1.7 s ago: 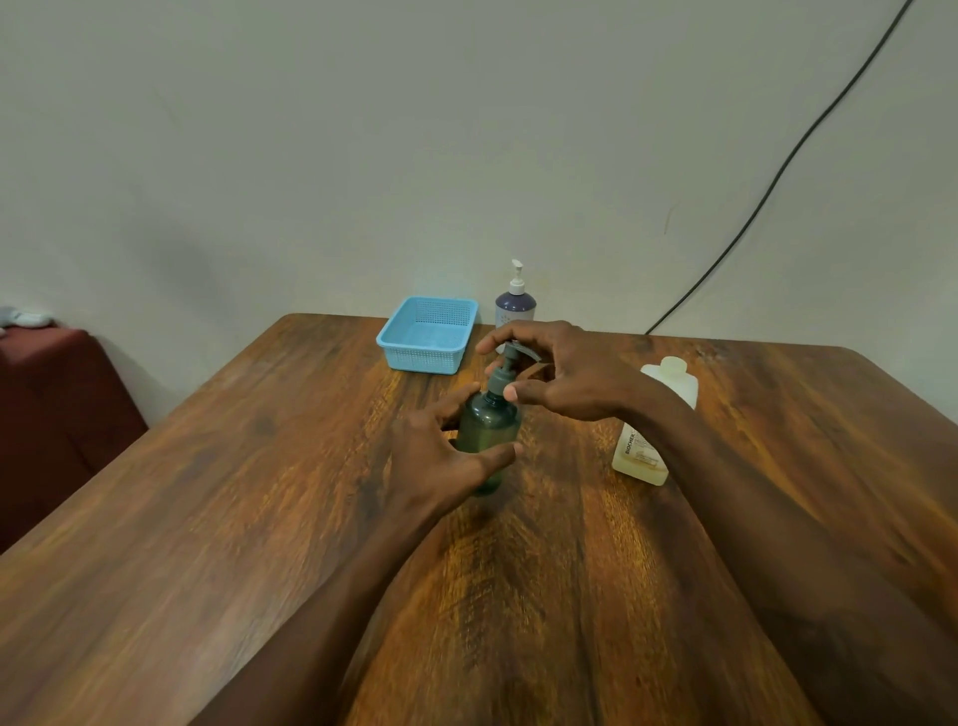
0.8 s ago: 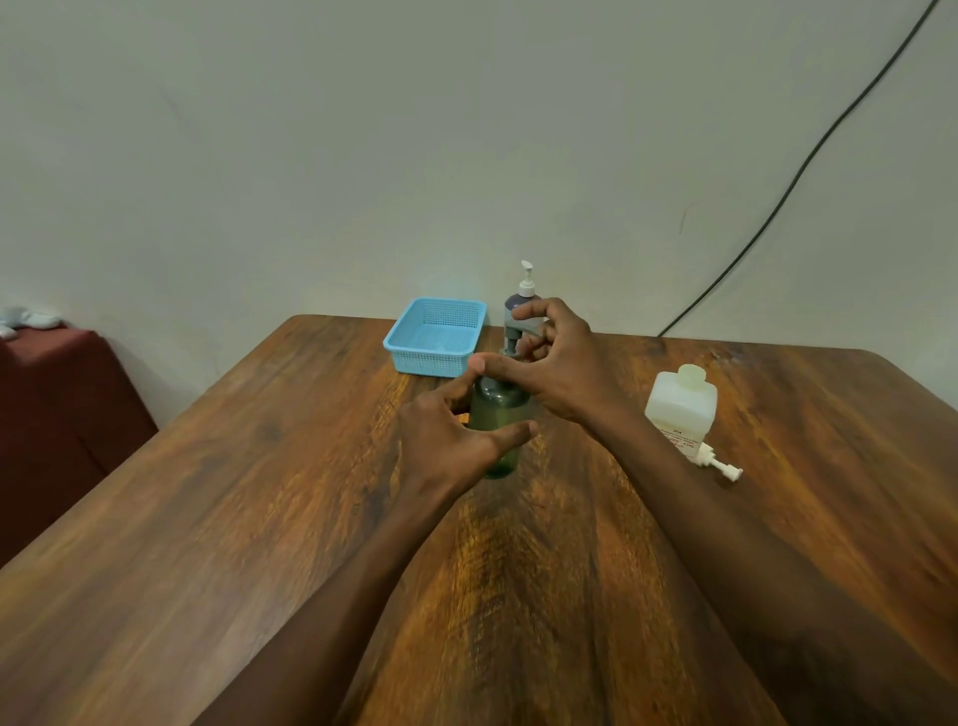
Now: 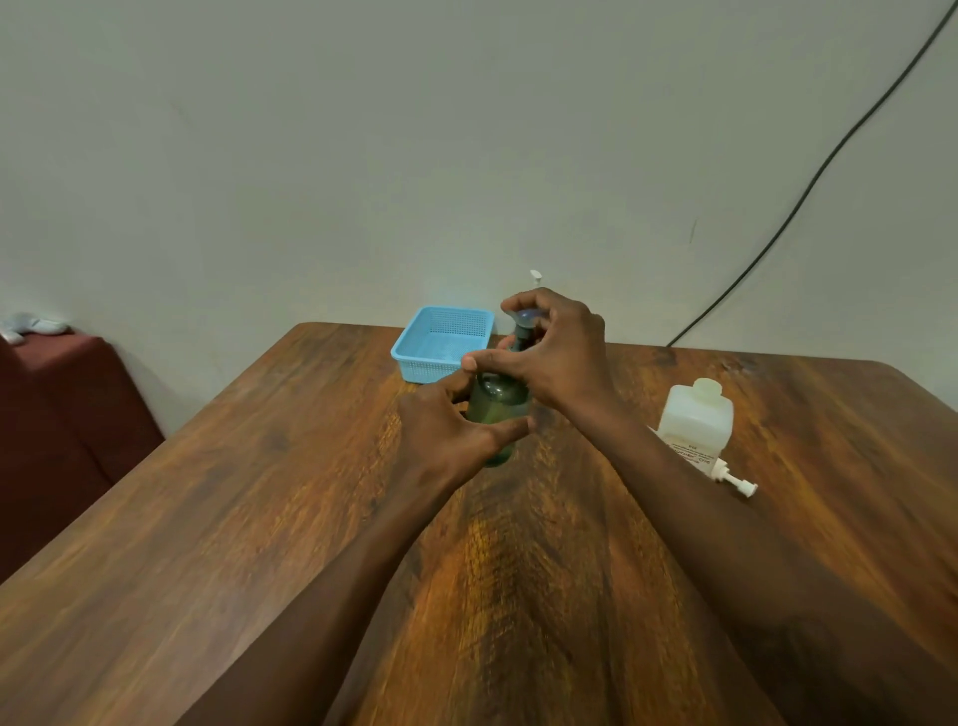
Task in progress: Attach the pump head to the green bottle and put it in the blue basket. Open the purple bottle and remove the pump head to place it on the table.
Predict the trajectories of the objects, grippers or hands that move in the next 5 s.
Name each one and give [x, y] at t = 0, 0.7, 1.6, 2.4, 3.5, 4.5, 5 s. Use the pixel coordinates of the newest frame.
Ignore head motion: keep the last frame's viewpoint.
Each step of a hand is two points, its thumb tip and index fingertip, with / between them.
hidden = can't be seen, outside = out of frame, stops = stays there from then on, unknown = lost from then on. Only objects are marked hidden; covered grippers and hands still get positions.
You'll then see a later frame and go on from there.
green bottle: [498, 409] [453, 375] [422, 319] [416, 339] stops
dark green pump head: [522, 332] [458, 305] [425, 267] [413, 295] stops
purple bottle: [528, 319] [528, 319] [528, 319] [528, 319] [531, 338] [538, 403] [542, 414]
white pump head: [536, 278] [536, 278] [536, 278] [536, 278] [534, 289] [558, 319] [564, 337]
left hand: [532, 418]/[490, 352] [490, 367]/[444, 328] [435, 301]/[413, 285] [426, 322]/[398, 318] [536, 329]/[520, 313] [578, 395]/[548, 352] [582, 407]/[554, 360]
right hand: [468, 357]/[506, 305] [439, 325]/[452, 261] [418, 286]/[422, 280] [423, 315]/[436, 302] [516, 306]/[532, 298] [537, 341]/[543, 337] [540, 356]/[557, 320]

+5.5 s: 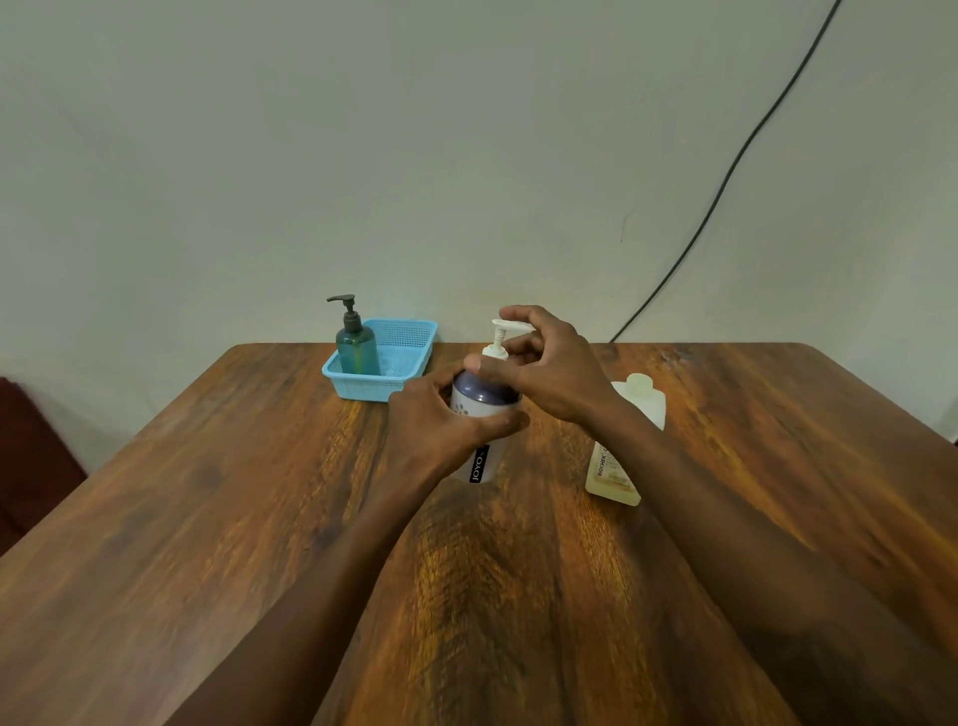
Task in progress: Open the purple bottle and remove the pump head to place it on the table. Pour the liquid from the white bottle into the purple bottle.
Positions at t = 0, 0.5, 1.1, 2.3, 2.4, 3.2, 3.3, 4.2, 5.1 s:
purple bottle: [481, 424] [452, 447] [449, 451] [520, 432] [534, 428] [545, 448] [540, 447] [516, 451] [512, 455]
white pump head: [498, 343] [525, 306] [525, 403] [537, 484] stops
white square bottle: [626, 442] [626, 442] [626, 442] [626, 442] [626, 442] [619, 418] [612, 400] [601, 376] [602, 369]
left hand: [522, 415]/[486, 367] [488, 442]/[453, 391] [486, 443]/[439, 394] [562, 428]/[516, 375] [577, 425]/[531, 370] [587, 444]/[544, 389] [583, 443]/[542, 387] [564, 445]/[515, 383] [560, 450]/[518, 391]
right hand: [474, 360]/[497, 324] [515, 311]/[539, 274] [515, 408]/[517, 396] [580, 382]/[603, 348] [594, 391]/[632, 336] [587, 424]/[631, 366] [582, 418]/[623, 353] [581, 402]/[593, 334] [582, 396]/[581, 326]

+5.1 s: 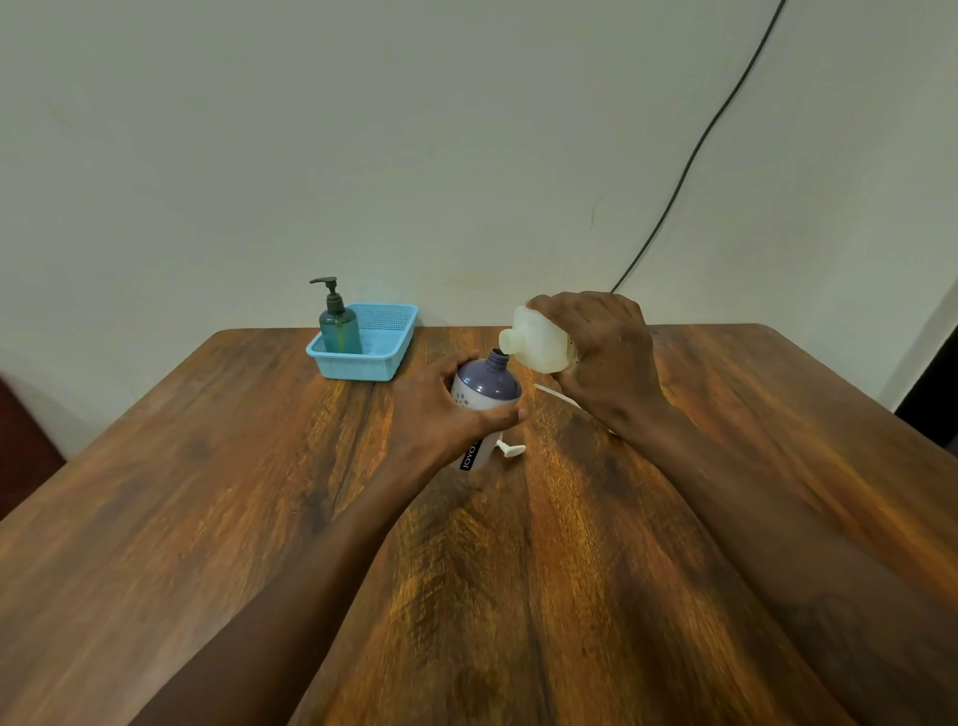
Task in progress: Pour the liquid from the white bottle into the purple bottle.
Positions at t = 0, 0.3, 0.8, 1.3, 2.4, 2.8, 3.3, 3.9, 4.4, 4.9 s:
white square bottle: [566, 338] [566, 337] [567, 335] [566, 330] [566, 322] [567, 321] [567, 320] [570, 315] stops
right hand: [548, 364]/[545, 297] [550, 362]/[543, 297] [552, 361]/[543, 297] [557, 362]/[540, 296] [558, 360]/[536, 294] [559, 356]/[535, 294] [561, 353]/[535, 291] stops

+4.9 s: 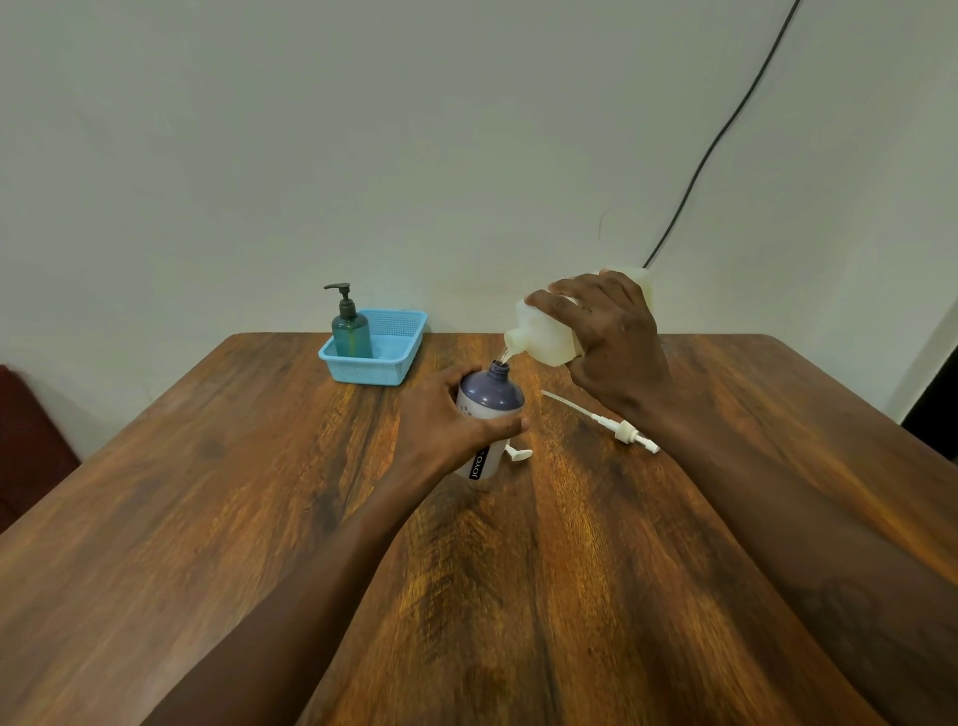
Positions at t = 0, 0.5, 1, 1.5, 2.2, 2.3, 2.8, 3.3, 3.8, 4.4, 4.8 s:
white square bottle: [578, 317] [578, 318] [578, 318] [578, 316] [578, 314] [578, 314] [576, 311] [573, 316] [560, 362] [570, 402] [574, 403]
right hand: [570, 353]/[544, 293] [568, 353]/[544, 295] [565, 354]/[542, 295] [565, 353]/[539, 297] [569, 348]/[537, 298] [570, 346]/[537, 299] [574, 347]/[534, 303] [568, 345]/[529, 308] [540, 388]/[538, 327] [544, 404]/[585, 353] [547, 400]/[591, 342]

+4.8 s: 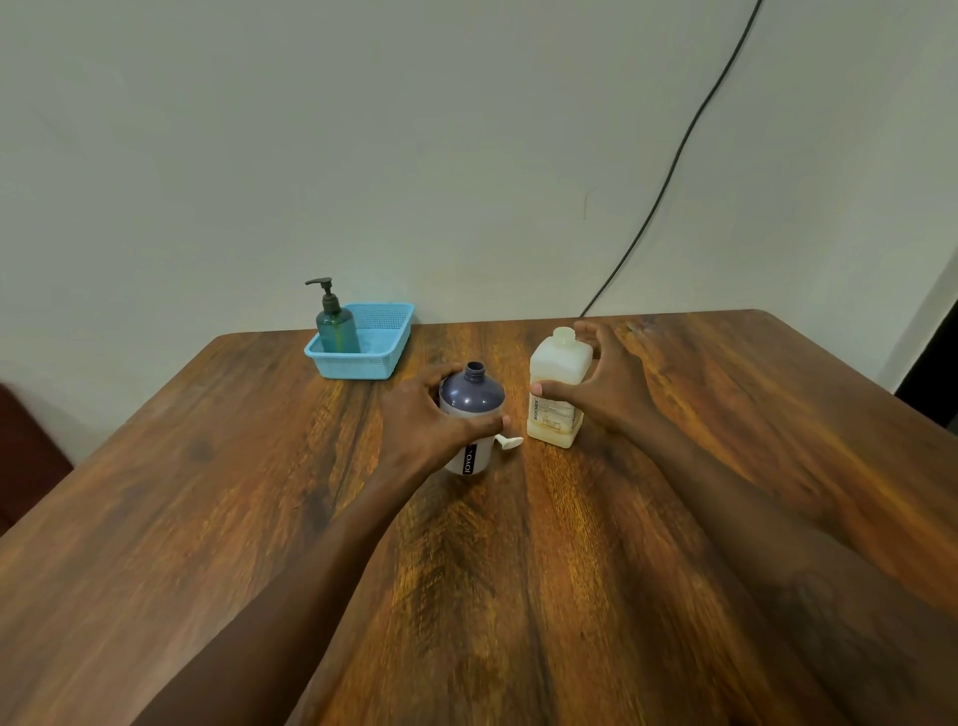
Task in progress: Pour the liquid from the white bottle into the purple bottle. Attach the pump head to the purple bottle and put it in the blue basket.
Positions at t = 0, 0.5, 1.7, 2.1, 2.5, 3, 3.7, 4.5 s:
purple bottle: [470, 421] [446, 422] [385, 435] [389, 434] [400, 433] [418, 418] [432, 396] [415, 382]
white pump head: [506, 442] [506, 442] [471, 335] [469, 341] [433, 342] [414, 342] [432, 311] [403, 303]
left hand: [504, 420]/[465, 365] [482, 418]/[440, 367] [423, 428]/[384, 385] [423, 427]/[385, 385] [436, 426]/[402, 383] [455, 406]/[418, 360] [470, 380]/[430, 340] [452, 363]/[414, 331]
right hand: [533, 386]/[576, 325] [482, 377]/[491, 330] [487, 317]/[484, 328] [483, 318]/[481, 331] [436, 348]/[445, 329] [407, 367]/[418, 326] [410, 329]/[441, 266] [410, 328]/[409, 276]

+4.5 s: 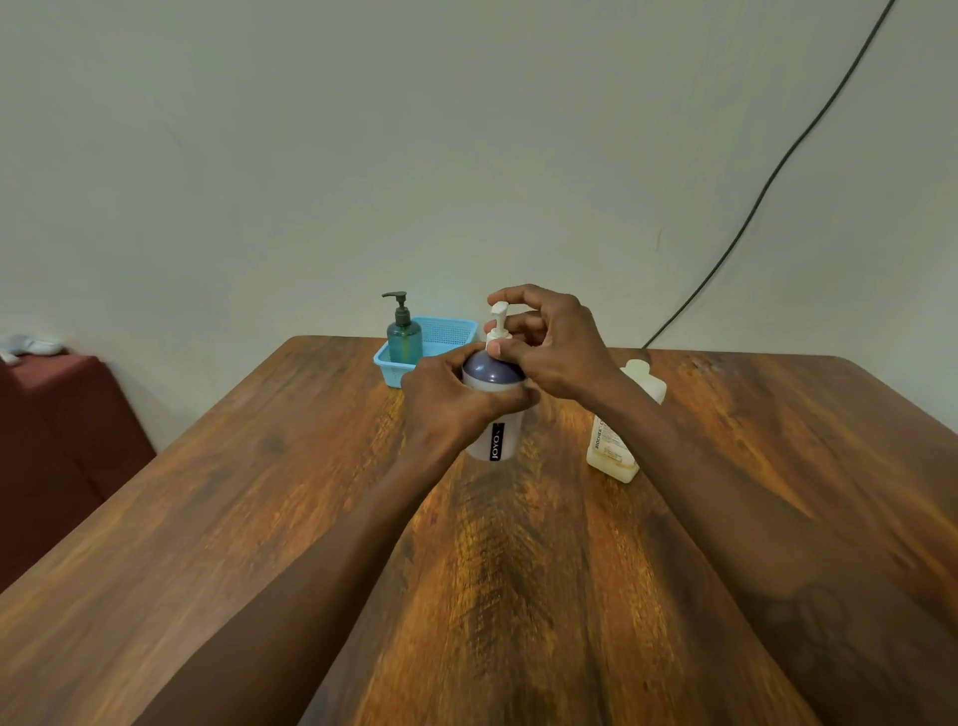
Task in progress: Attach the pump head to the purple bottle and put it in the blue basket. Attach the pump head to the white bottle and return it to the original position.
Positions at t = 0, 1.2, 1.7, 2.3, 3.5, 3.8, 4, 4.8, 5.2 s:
purple bottle: [494, 403] [452, 327] [447, 287] [426, 312] [430, 322] stops
white pump head: [498, 328] [456, 264] [442, 239] [424, 270] hidden hidden [426, 285] stops
cream pump head with long tube: [698, 459] [698, 459] [698, 459] [698, 459] [698, 459] [698, 459] [698, 459] [698, 459] [705, 437]
left hand: [530, 388]/[493, 352] [482, 317]/[452, 290] [458, 277]/[441, 257] [423, 298]/[419, 286] [445, 285]/[430, 272] [490, 277]/[476, 261] [548, 271]/[537, 259] [648, 435]/[638, 381] [631, 433]/[607, 374]
right hand: [492, 350]/[495, 299] [436, 280]/[452, 272] [433, 253]/[439, 246] [417, 282]/[422, 277] [434, 296]/[448, 263] [481, 292]/[489, 256] [537, 293]/[541, 256] [677, 424]/[674, 402] [672, 460]/[685, 439]

